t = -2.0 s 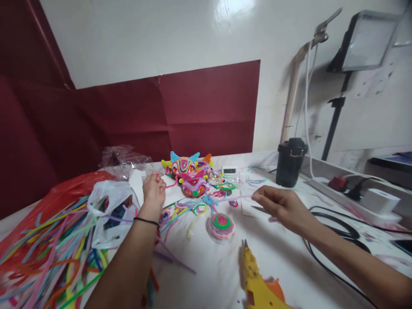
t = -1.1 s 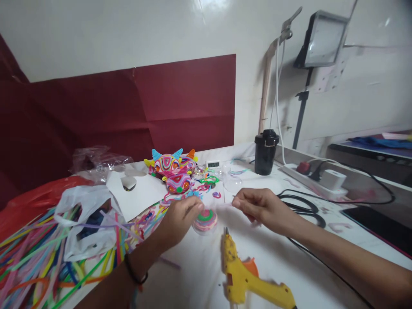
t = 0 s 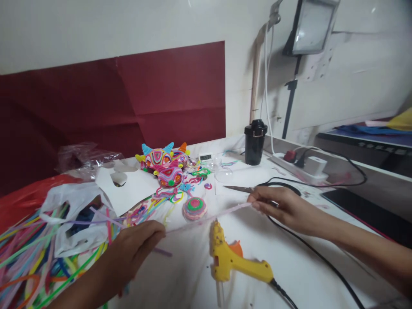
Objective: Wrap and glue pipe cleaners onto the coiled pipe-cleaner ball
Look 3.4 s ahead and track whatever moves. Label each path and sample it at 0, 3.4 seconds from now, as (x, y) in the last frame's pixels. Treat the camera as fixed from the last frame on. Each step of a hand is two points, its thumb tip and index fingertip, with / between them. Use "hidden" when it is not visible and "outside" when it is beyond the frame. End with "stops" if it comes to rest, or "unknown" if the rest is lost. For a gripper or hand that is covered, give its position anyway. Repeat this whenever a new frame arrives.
pale pink pipe cleaner: (212, 217) (229, 223)
left hand: (162, 234)/(165, 240) (139, 277)/(141, 271)
right hand: (253, 203)/(252, 209) (288, 199)/(309, 192)

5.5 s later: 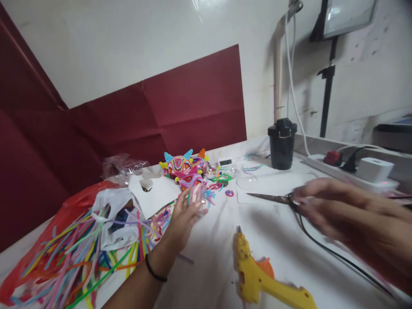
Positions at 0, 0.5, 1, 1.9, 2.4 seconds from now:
pale pink pipe cleaner: hidden (279, 204) (270, 206) (258, 209) (246, 206)
pink and green coiled pipe-cleaner ball: (198, 199) (200, 200) (214, 219) (198, 208) (194, 206)
left hand: (200, 201)/(194, 189) (204, 198)/(200, 183) (201, 202)/(209, 203) (186, 199)/(192, 199) (183, 199)/(189, 197)
right hand: (320, 206)/(313, 200) (211, 215)/(210, 218) (229, 219)/(232, 220) (232, 183)/(209, 177) (231, 183)/(218, 178)

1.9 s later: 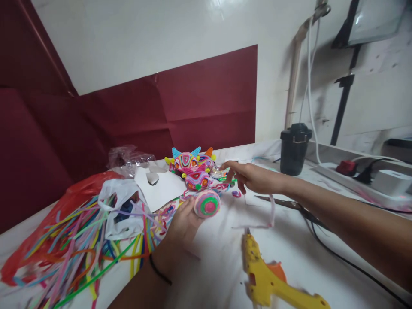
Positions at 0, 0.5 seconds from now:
pale pink pipe cleaner: (272, 210) (255, 207)

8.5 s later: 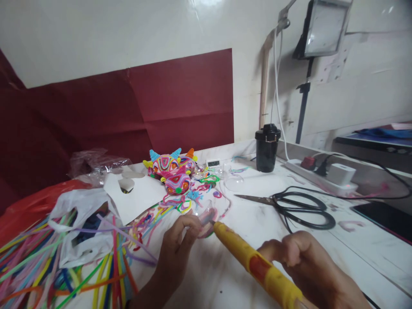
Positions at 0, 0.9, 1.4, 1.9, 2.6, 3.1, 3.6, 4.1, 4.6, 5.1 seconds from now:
pink and green coiled pipe-cleaner ball: (205, 223) (207, 222) (207, 223) (206, 222) (207, 222) (207, 223) (208, 224) (209, 224) (207, 224) (192, 213)
yellow hot glue gun: (261, 268) (264, 267) (264, 264) (264, 263) (264, 259) (266, 266) (269, 255) (274, 255) (265, 266) (245, 268)
left hand: (195, 227)/(198, 234) (196, 226)/(198, 235) (195, 226)/(198, 235) (195, 227)/(198, 236) (194, 227)/(199, 234) (195, 226)/(200, 235) (195, 226)/(199, 234) (196, 226)/(199, 234) (191, 227)/(195, 234) (181, 210)/(179, 218)
right hand: (310, 308)/(288, 268) (300, 296)/(290, 266) (302, 298)/(293, 269) (301, 295)/(292, 267) (304, 293)/(293, 263) (302, 296)/(292, 266) (301, 286)/(297, 260) (303, 285)/(300, 261) (287, 292)/(293, 269) (262, 279)/(257, 273)

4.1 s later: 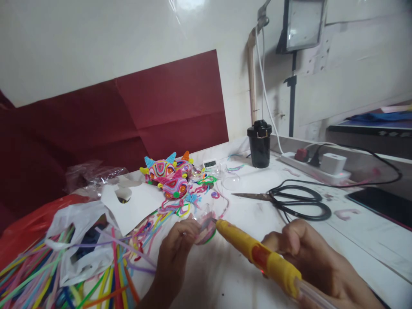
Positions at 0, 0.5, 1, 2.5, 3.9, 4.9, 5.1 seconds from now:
pale pink pipe cleaner: (228, 203) (228, 203) (228, 203) (233, 225) (232, 230) (228, 230) (229, 229)
pink and green coiled pipe-cleaner ball: (205, 227) (203, 228) (187, 218) (177, 213) (181, 219) (186, 229) (185, 229)
yellow hot glue gun: (261, 256) (254, 264) (246, 265) (240, 259) stops
left hand: (192, 231)/(196, 239) (187, 233)/(191, 240) (175, 217)/(175, 224) (170, 215)/(174, 221) (174, 217)/(177, 225) (176, 216)/(179, 224) (178, 218)/(177, 228)
right hand: (293, 283)/(292, 258) (279, 291)/(285, 267) (262, 278)/(256, 272) (187, 210)/(184, 214) (184, 211)/(184, 215) (182, 216)/(182, 221) (182, 217)/(182, 224)

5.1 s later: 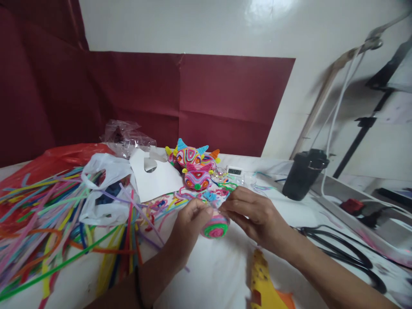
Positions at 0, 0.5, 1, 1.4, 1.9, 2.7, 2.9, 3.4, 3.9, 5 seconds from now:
pale pink pipe cleaner: (261, 245) (266, 246) (271, 246) (275, 247) (287, 248) (332, 250) (355, 244) (355, 241) (355, 242) (330, 235)
pink and green coiled pipe-cleaner ball: (216, 223) (210, 218) (210, 216) (209, 216) (212, 216) (256, 191) (271, 180) (272, 178) (269, 177) (276, 180)
left hand: (210, 208)/(205, 218) (205, 209)/(198, 216) (204, 207)/(197, 214) (204, 207)/(196, 214) (203, 206)/(194, 215) (243, 177)/(228, 186) (256, 166)/(238, 176) (260, 161)/(239, 171) (249, 162)/(233, 170) (259, 162)/(245, 173)
right hand: (225, 211)/(219, 216) (229, 208)/(223, 211) (225, 206)/(228, 213) (223, 208)/(230, 211) (224, 212)/(231, 200) (282, 190)/(268, 178) (304, 177)/(285, 169) (303, 173)/(286, 168) (312, 174)/(288, 168) (313, 174)/(287, 178)

